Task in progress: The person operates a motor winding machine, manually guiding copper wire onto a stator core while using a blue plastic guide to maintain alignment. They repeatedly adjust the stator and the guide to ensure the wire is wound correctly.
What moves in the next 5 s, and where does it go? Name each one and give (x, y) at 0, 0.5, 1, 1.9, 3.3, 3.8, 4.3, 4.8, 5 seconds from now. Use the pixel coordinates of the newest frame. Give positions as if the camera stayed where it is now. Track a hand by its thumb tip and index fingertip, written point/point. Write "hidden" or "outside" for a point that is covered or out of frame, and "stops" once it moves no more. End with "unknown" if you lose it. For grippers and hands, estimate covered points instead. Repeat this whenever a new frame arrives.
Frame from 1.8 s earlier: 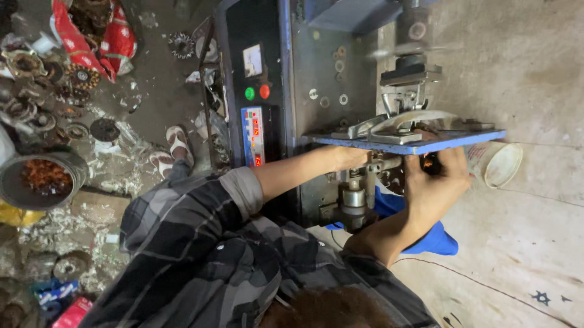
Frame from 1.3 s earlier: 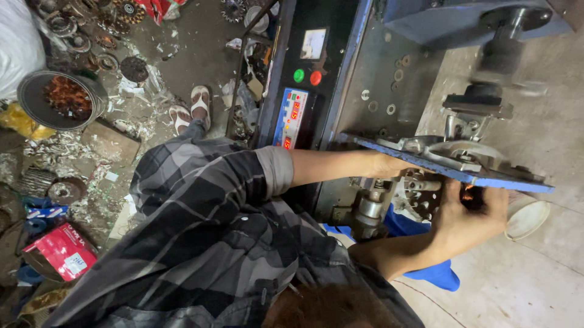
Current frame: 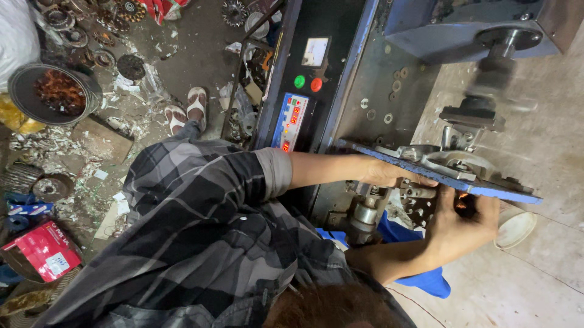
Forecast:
left hand: (442, 176)/(459, 186) (444, 176)/(462, 186) (449, 179)/(457, 175) (419, 164)/(427, 157) (419, 160)/(434, 158) (421, 158)/(435, 158) (421, 160)/(431, 157) (417, 162)/(429, 155) (415, 165)/(429, 156)
right hand: (451, 184)/(463, 182) (451, 183)/(464, 182) (452, 181)/(466, 181) (463, 183)/(482, 175) (463, 188)/(481, 178) (468, 186)/(489, 178) (467, 187)/(492, 177) (466, 185)/(487, 178) (465, 185)/(485, 178)

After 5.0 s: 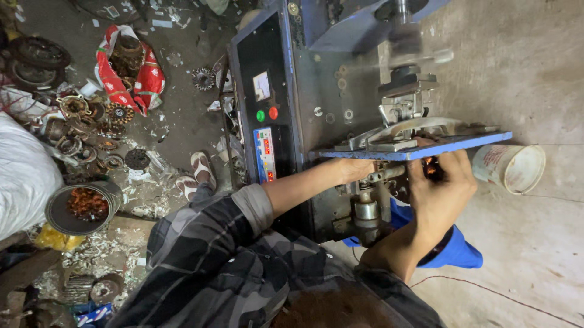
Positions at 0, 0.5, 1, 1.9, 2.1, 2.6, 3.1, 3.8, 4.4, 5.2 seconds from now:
slotted stator core with copper coils: (411, 168) (413, 170) (424, 165) (424, 168) (424, 166) (421, 164) (420, 161) (417, 160) (407, 182) (409, 180)
metal rotating winding arm: (405, 44) (405, 44) (403, 51) (400, 63) (411, 62) (406, 61) (395, 100) stops
left hand: (388, 151)/(398, 137) (388, 145)/(401, 139) (346, 186)/(358, 184) (365, 52)/(375, 66) (426, 57)/(418, 45) (392, 60)/(384, 14) (349, 139)/(354, 135) (405, 176)/(401, 140) (391, 192)/(405, 168) (387, 156)/(400, 155)
right hand: (415, 152)/(426, 140) (414, 152)/(427, 139) (425, 157)/(434, 144) (425, 156)/(437, 141) (426, 155)/(437, 143) (424, 154)/(438, 144) (423, 149)/(440, 142) (423, 148)/(438, 139) (408, 181)/(446, 178) (419, 172)/(429, 166)

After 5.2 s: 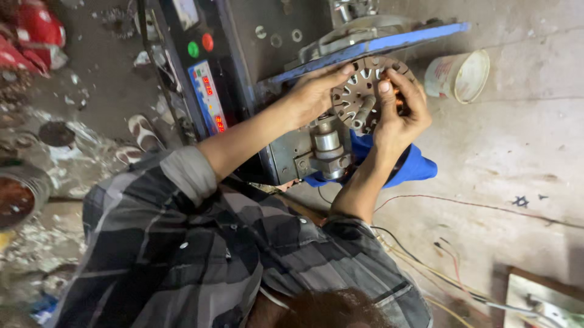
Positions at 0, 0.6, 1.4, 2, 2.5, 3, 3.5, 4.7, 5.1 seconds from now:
slotted stator core with copper coils: (371, 95) (370, 84) (376, 85) (368, 82) (379, 86) (375, 87) (375, 83) (375, 86) (375, 88)
left hand: (344, 69)/(358, 67) (351, 63)/(367, 59) (351, 65)/(369, 63) (196, 70)/(177, 51) (194, 63)/(193, 50) (193, 67)/(191, 55) (239, 77)/(245, 77) (339, 83)/(356, 62) (337, 67)/(354, 67)
right hand: (382, 82)/(393, 72) (381, 68)/(390, 54) (378, 62)/(385, 57) (367, 61)/(381, 40) (381, 65)/(393, 51) (380, 70)/(391, 54) (381, 70)/(393, 48) (383, 63)/(391, 40) (385, 63)/(394, 38)

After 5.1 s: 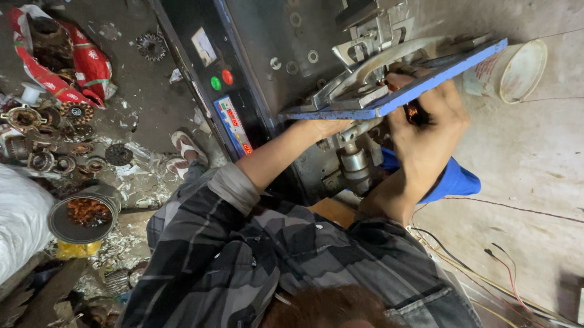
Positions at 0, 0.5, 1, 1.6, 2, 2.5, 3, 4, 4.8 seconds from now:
slotted stator core with copper coils: (390, 115) (390, 116) (390, 114) (389, 114) (392, 116) (387, 115) (377, 120) stops
left hand: (353, 88)/(371, 85) (349, 86)/(367, 83) (346, 86)/(365, 85) (347, 87)/(365, 85) (353, 90)/(371, 86) (365, 97)/(374, 80) (355, 116)/(368, 99) (356, 112)/(367, 99) (356, 105)/(366, 98)
right hand: (392, 102)/(398, 80) (395, 95)/(403, 78) (394, 92)/(403, 77) (393, 94)/(403, 77) (395, 100)/(405, 77) (388, 103)/(394, 85) (363, 107)/(376, 88) (369, 131)/(376, 110) (368, 130)/(376, 110)

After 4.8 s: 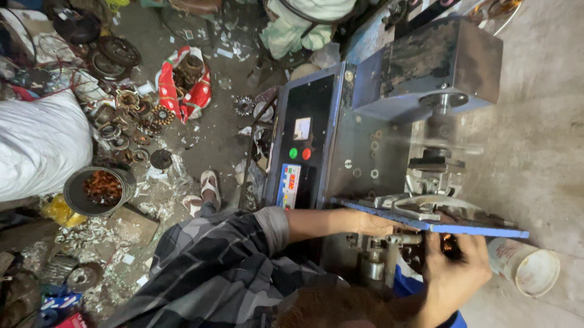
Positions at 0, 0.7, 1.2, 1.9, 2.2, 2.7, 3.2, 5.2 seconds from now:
left hand: (409, 222)/(417, 222) (411, 226)/(423, 226) (400, 218)/(418, 217) (404, 228)/(413, 216) (412, 234)/(426, 224) (412, 214)/(424, 214) (402, 218)/(422, 207) (415, 232)/(411, 233)
right hand: (434, 234)/(449, 221) (438, 227)/(456, 218) (444, 225)/(458, 216) (450, 226)/(463, 216) (445, 222)/(457, 212) (440, 223)/(453, 212) (442, 226)/(457, 212) (448, 232)/(462, 220)

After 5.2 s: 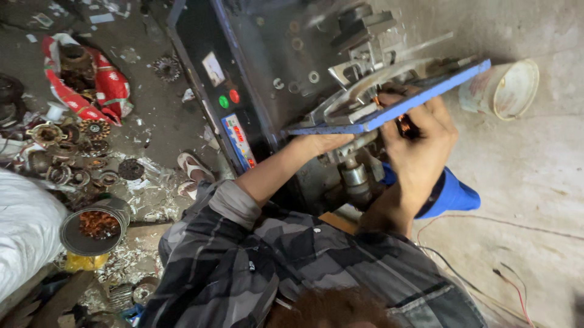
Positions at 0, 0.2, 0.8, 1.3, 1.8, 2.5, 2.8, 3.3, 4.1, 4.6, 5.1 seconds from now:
slotted stator core with copper coils: (383, 128) (383, 130) (382, 129) (389, 128) (386, 127) (385, 128) (379, 124) (380, 120) (369, 145) (382, 156) (389, 141)
metal rotating winding arm: outside outside outside outside outside (359, 10) (359, 10) hidden hidden hidden hidden
left hand: (369, 121)/(367, 123) (347, 99)/(366, 95) (362, 105)/(375, 104) (305, 171)/(325, 151) outside (309, 21)/(304, 30) (353, 152)/(347, 114) (374, 139)/(363, 101) (359, 158)/(365, 129) (360, 166)/(373, 118) (364, 122)/(379, 114)
right hand: (382, 117)/(389, 96) (383, 117)/(388, 99) (384, 115)/(389, 96) (390, 114)/(395, 95) (388, 115)/(397, 95) (387, 114)/(398, 98) (384, 110)/(397, 98) (381, 106)/(396, 92) (374, 139)/(395, 121) (384, 145)/(393, 138) (394, 133)/(402, 123)

